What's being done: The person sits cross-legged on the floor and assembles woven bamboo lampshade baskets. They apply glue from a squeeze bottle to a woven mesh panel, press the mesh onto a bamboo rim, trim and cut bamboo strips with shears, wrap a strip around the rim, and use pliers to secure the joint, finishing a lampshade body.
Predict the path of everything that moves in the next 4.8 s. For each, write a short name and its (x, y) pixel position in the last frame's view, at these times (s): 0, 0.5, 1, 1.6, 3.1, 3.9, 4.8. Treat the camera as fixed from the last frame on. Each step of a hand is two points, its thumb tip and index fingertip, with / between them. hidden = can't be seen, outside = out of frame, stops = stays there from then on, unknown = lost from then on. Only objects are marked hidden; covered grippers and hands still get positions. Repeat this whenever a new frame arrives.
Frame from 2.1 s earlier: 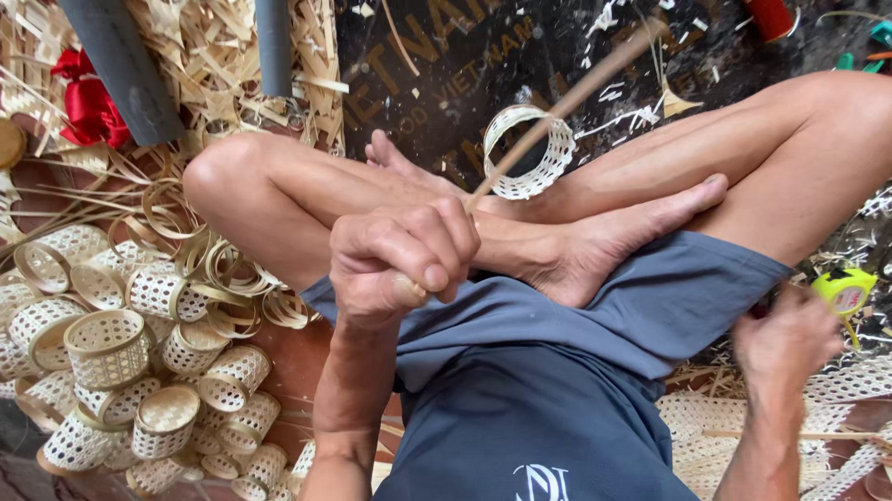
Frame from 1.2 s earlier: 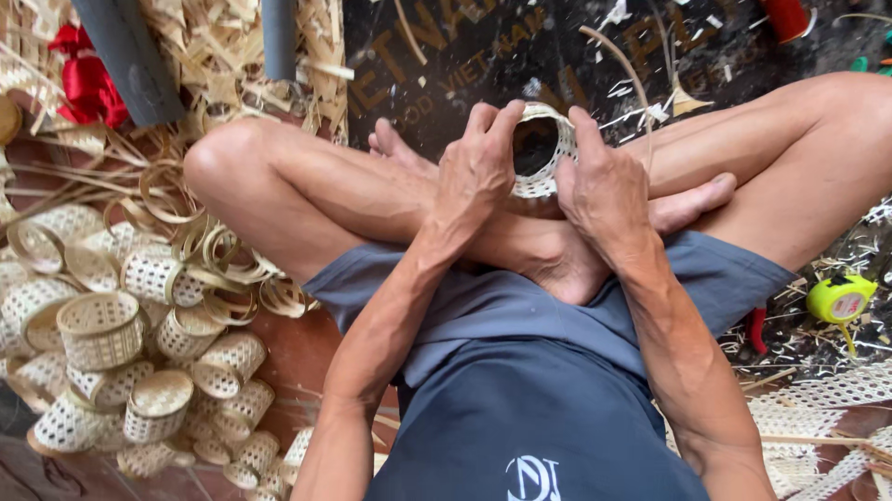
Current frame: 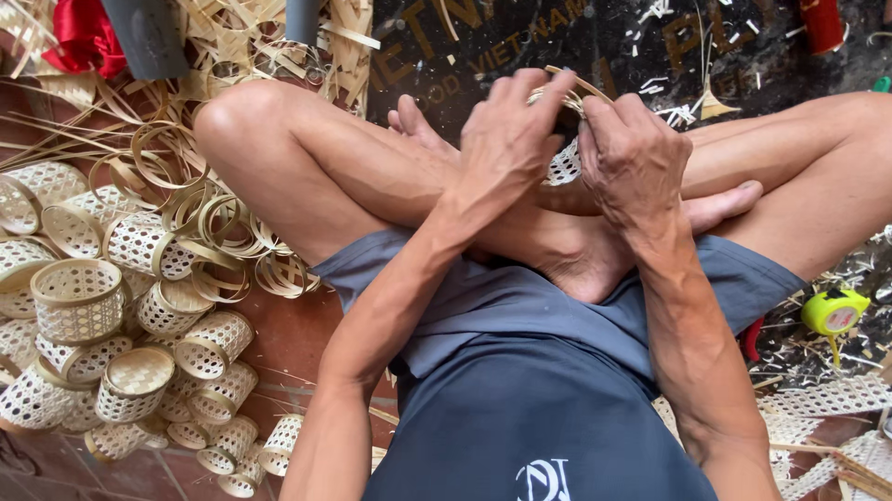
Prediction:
thin bamboo strip: (594, 90) (673, 174) (673, 177) (658, 164) (635, 149) (712, 150) (623, 210)
left hand: (548, 132)/(558, 83) (528, 101)/(527, 108) (533, 106)/(527, 98) (525, 126)/(528, 120) (515, 126)/(497, 87) (544, 70)/(555, 58) (509, 190)/(533, 187)
right hand: (582, 125)/(590, 112) (575, 117)/(585, 114) (565, 120)/(587, 101) (584, 108)/(588, 104) (641, 189)/(652, 185) (824, 213)/(813, 200) (760, 250)/(723, 224)

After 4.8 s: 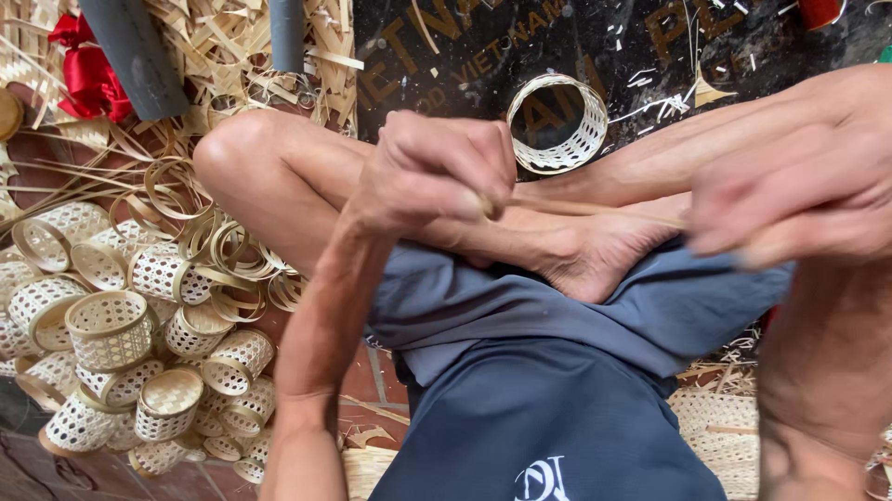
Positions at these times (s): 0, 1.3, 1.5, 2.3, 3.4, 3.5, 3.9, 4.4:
white woven bamboo mesh cylinder: (556, 124) (558, 128) (554, 130) (557, 133) (557, 141) (555, 146) (539, 200) (558, 221)
thin bamboo strip: (599, 210) (556, 179) (549, 183) (544, 188) (550, 197) (552, 201) (538, 180) (598, 224)
left hand: (484, 199)/(507, 194) (528, 167)/(523, 165) (517, 173)/(514, 170) (519, 184)/(534, 171) (523, 202)/(524, 190) (521, 205)/(523, 191) (502, 277)/(524, 249) (518, 279)/(546, 263)
right hand: (745, 242)/(707, 217) (578, 207)/(574, 192) (574, 207)/(574, 195) (563, 182)/(561, 182) (574, 188)/(573, 189) (574, 190)/(571, 192) (559, 257)/(554, 227) (672, 144)/(659, 125)

